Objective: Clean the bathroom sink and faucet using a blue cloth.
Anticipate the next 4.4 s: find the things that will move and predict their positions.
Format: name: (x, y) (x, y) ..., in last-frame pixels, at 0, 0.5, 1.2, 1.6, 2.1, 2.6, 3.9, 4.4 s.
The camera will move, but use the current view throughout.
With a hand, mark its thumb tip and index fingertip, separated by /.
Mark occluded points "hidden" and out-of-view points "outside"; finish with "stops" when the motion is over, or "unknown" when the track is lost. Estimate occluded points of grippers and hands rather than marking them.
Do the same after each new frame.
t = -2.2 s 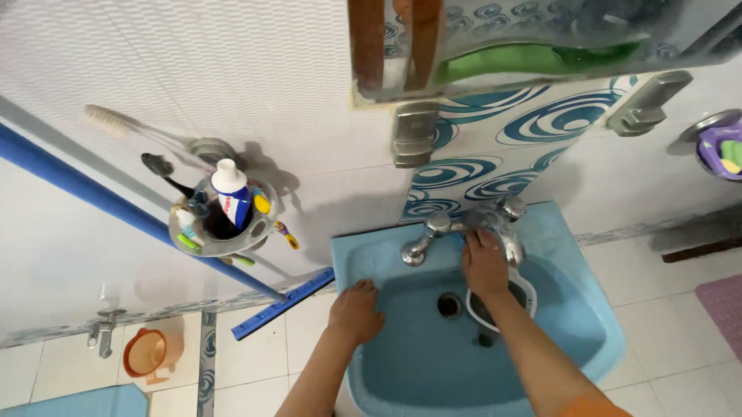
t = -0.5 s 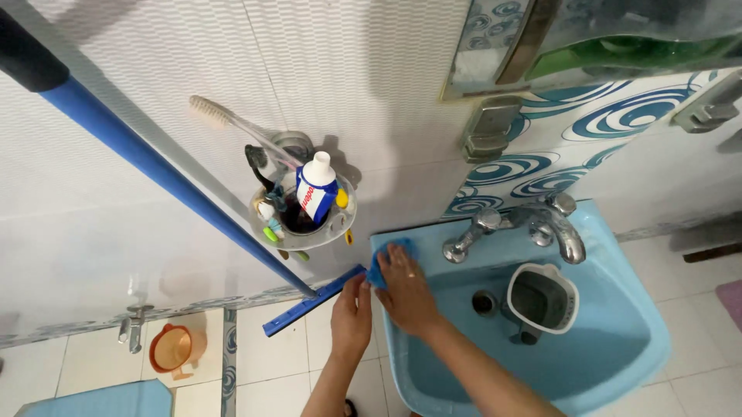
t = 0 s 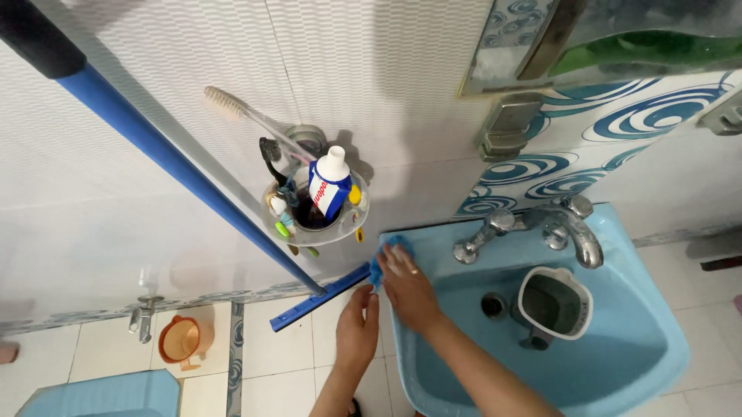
blue cloth: (388, 258) (387, 261) (396, 338) (405, 251) (411, 275) (635, 293) (581, 228) (548, 249)
grey mug with white rim: (553, 305) (553, 305) (553, 305) (553, 305) (553, 305) (553, 305) (545, 304) (492, 314)
left hand: (372, 296)/(369, 285) (371, 302)/(369, 292) (371, 303)/(369, 293) (391, 319)/(373, 306) (406, 335)/(382, 315) (418, 347)/(381, 319) (536, 347)/(515, 334) (476, 346)/(454, 336)
right hand: (384, 281)/(380, 254) (383, 276)/(381, 263) (391, 357)/(390, 320) (395, 270)/(395, 240) (414, 289)/(404, 269) (622, 300)/(647, 287) (558, 243)/(562, 229) (533, 271)/(531, 255)

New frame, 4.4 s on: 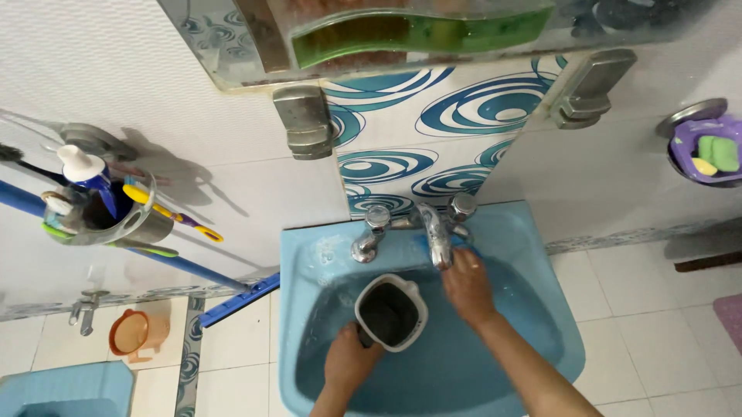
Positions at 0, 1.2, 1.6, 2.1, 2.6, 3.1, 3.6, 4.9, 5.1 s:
blue cloth: (457, 247) (423, 238) (422, 241) (465, 250) (489, 201) (485, 207) (492, 212) (477, 216) (503, 218)
left hand: (379, 343)/(362, 333) (369, 285)/(355, 244) (373, 284)/(360, 244) (407, 228)/(417, 246) (443, 204)/(421, 226) stops
right hand: (441, 270)/(439, 253) (427, 255)/(415, 231) (417, 261)/(419, 234) (480, 265)/(458, 251) (472, 241)/(465, 224) (477, 232)/(465, 221) (484, 239)/(473, 219) (482, 233)/(479, 233) (511, 230)/(494, 219)

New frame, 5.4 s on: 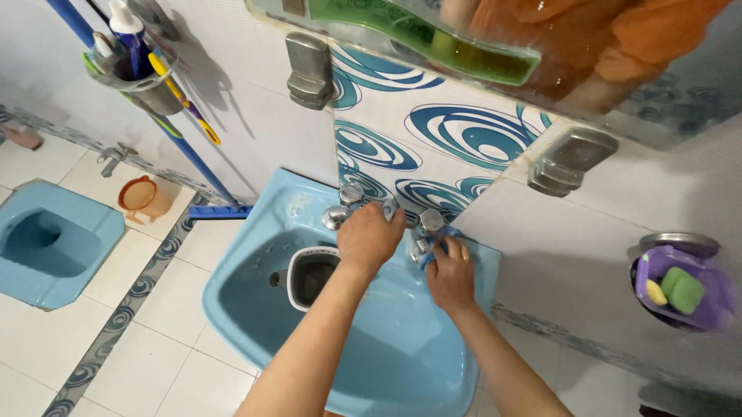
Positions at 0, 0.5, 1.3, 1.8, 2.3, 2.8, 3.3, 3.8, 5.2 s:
blue cloth: (441, 244) (451, 241) (461, 267) (453, 258) (478, 250) (480, 246) (490, 250) (465, 250) (464, 238)
right hand: (434, 262)/(437, 243) (434, 256)/(435, 240) (446, 288)/(448, 268) (444, 278)/(446, 259) (464, 264)/(471, 249) (475, 253)/(473, 244) (476, 259)/(481, 248) (458, 267)/(456, 255) (463, 266)/(456, 246)

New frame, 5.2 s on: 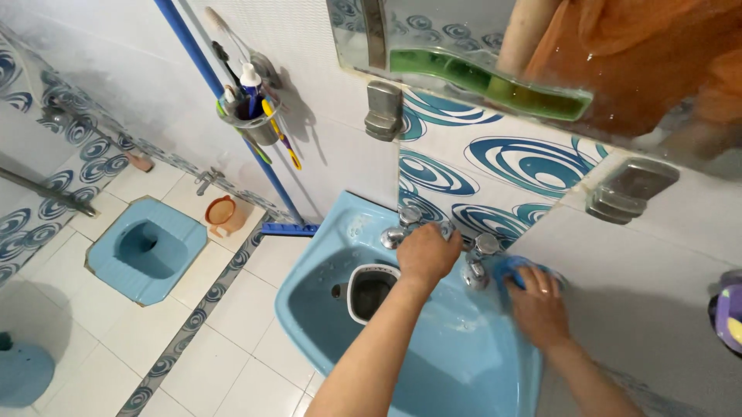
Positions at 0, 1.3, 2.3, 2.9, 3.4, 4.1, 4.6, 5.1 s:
blue cloth: (518, 276) (539, 300) (517, 283) (507, 267) (499, 269) (479, 302) (453, 299) (421, 268)
left hand: (461, 232)/(439, 242) (462, 237)/(440, 247) (460, 239)/(437, 247) (459, 236)/(439, 246) (459, 236)/(438, 245) (458, 237)/(437, 246) (461, 237)/(439, 245) (457, 271)/(456, 238)
right hand: (516, 303)/(509, 282) (524, 321)/(523, 302) (513, 302)/(502, 287) (496, 285)/(487, 268) (485, 281)/(484, 264) (477, 321)/(482, 297) (439, 313)/(449, 285) (421, 264)/(427, 242)

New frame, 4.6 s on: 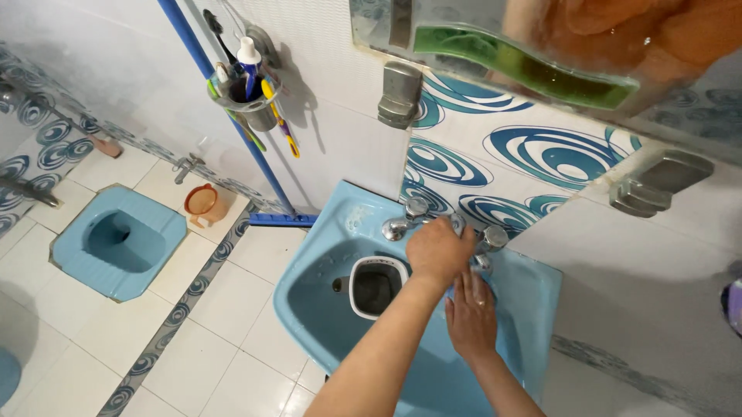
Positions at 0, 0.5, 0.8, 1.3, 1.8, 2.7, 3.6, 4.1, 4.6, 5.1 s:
blue cloth: (458, 287) (422, 257) (408, 243) (413, 239) (412, 236) (405, 237) (409, 241) (510, 290) (430, 250) (401, 249)
grey mug with white rim: (377, 287) (377, 287) (377, 287) (383, 289) (386, 290) (338, 275) (352, 278) (426, 318) (444, 324) (453, 326)
left hand: (471, 227)/(447, 235) (468, 261)/(467, 228) (470, 278)/(462, 229) (348, 296)/(349, 264) (362, 312)/(354, 289) (318, 312)/(305, 280) (332, 314)/(318, 281) (408, 341)/(396, 310) (413, 333)/(408, 308) (335, 260)/(338, 251)
right hand: (444, 302)/(454, 274) (422, 253)/(428, 231) (407, 253)/(420, 227) (405, 251)/(420, 230) (401, 252)/(414, 228) (388, 249)/(410, 233) (402, 252)/(414, 229) (516, 318)/(505, 280) (428, 265)/(433, 241) (377, 260)/(400, 242)

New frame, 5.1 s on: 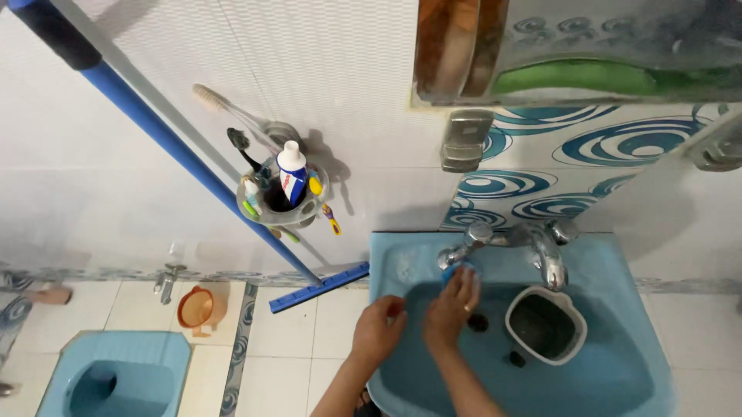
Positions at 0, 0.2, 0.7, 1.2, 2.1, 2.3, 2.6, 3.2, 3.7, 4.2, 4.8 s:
blue cloth: (459, 275) (394, 273) (434, 238) (439, 233) (361, 273) (381, 239) (373, 245) (366, 271) (355, 327) (350, 344) outside
left hand: (405, 314)/(401, 304) (376, 299)/(375, 294) (359, 298)/(360, 291) (338, 295)/(340, 292) (363, 316)/(368, 312) (364, 326)/(368, 319) (362, 328)/(366, 314) (358, 331)/(365, 311) (335, 311)/(358, 312) (331, 315)/(357, 314) (330, 317)/(347, 314)
right hand: (438, 294)/(455, 268) (372, 295)/(391, 265) (415, 243)/(442, 233) (412, 240)/(437, 243) (370, 280)/(364, 265) (389, 245)/(381, 236) (380, 254)/(371, 246) (373, 275)/(366, 266) (364, 335)/(366, 327) (358, 359)/(359, 328) outside/(491, 411)

